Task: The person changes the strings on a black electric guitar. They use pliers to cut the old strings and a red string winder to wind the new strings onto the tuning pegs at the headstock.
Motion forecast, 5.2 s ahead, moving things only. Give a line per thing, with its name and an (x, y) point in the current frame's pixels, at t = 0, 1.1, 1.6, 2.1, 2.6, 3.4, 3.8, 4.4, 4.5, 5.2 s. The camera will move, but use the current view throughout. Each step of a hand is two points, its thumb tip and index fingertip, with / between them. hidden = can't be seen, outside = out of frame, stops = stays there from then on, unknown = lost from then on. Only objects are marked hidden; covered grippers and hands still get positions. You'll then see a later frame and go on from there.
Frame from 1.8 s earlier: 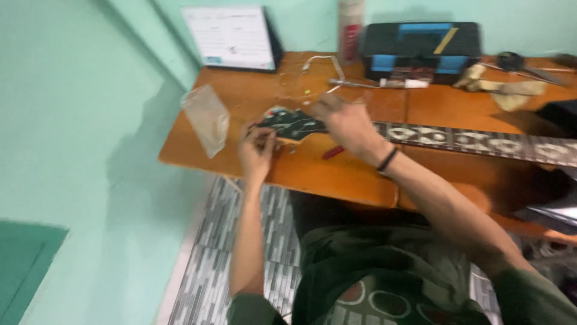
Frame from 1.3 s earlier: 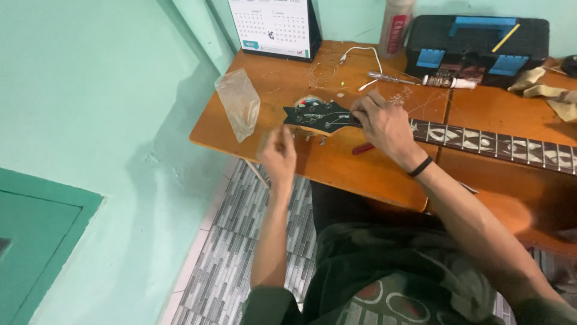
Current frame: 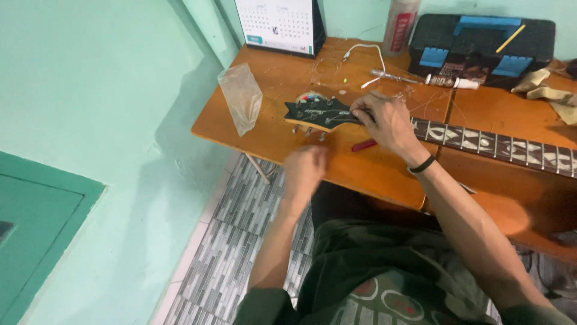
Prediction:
red string winder: (365, 144) (301, 146) (309, 138) (301, 136) (309, 137) (304, 134) (307, 139) (302, 135) (306, 138) (305, 138)
left hand: (328, 156)/(325, 157) (304, 148)/(297, 142) (308, 146)/(304, 136) (300, 154)/(295, 148) (312, 146)/(314, 147) (298, 134)/(301, 134) (309, 164)/(307, 161) (298, 153)/(295, 151) (311, 165)/(309, 160) (307, 164)/(307, 161)

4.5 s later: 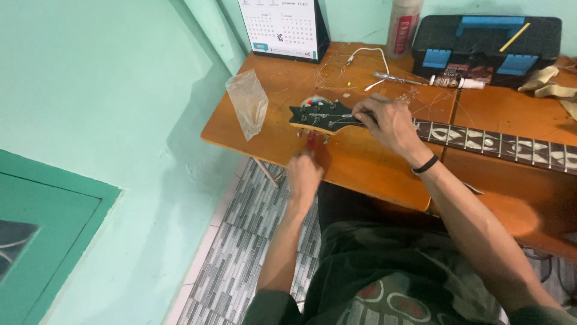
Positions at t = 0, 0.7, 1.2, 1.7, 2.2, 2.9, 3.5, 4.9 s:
left hand: (316, 168)/(314, 163) (313, 166)/(313, 164) (292, 138)/(298, 146) (314, 148)/(319, 153) (310, 153)/(310, 163) (292, 138)/(299, 147) (302, 141)/(308, 150) (310, 143)/(317, 153)

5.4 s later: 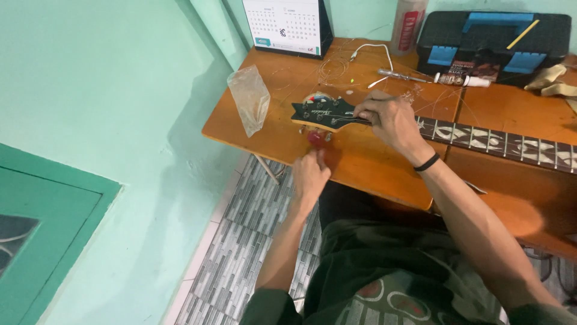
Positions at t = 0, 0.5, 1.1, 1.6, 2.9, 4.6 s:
red string winder: (316, 140) (278, 149) (381, 159) (372, 156) stops
thin metal guitar string: (352, 116) (352, 115) (352, 115) (352, 115) (353, 114) (375, 119)
left hand: (323, 155)/(323, 164) (289, 158)/(282, 147) (374, 152)/(370, 149) (316, 143)/(311, 133) (308, 132)/(316, 144) (310, 132)/(315, 132)
right hand: (359, 112)/(353, 115) (359, 112)/(355, 114) (361, 112)/(356, 114) (359, 112)/(354, 114) (359, 113)/(355, 114) (385, 120)/(378, 120)

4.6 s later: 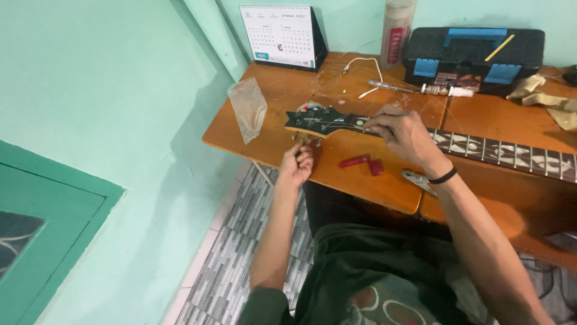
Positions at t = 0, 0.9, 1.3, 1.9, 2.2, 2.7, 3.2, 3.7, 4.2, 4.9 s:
thin metal guitar string: (361, 127) (360, 128) (359, 127) (358, 128) (358, 128) (358, 128) (353, 126) (328, 124) stops
right hand: (370, 128)/(364, 128) (370, 128)/(363, 128) (370, 129)/(363, 128) (370, 129)/(363, 128) (369, 128)/(363, 127) (369, 128)/(363, 127) (368, 125)/(358, 126) (352, 145)/(327, 122) (353, 141)/(329, 125) (353, 140)/(326, 124)

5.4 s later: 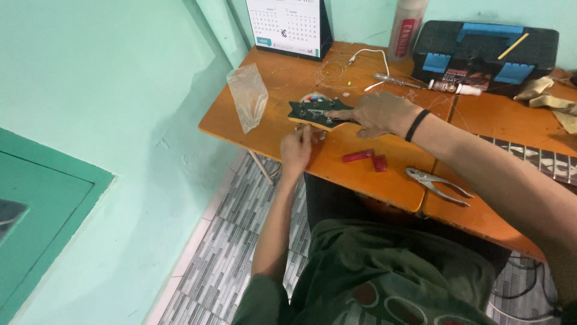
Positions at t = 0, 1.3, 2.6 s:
thin metal guitar string: (334, 116) (373, 124) (326, 118)
right hand: (359, 134)/(333, 116) (392, 129)/(388, 123) (343, 120)/(324, 117)

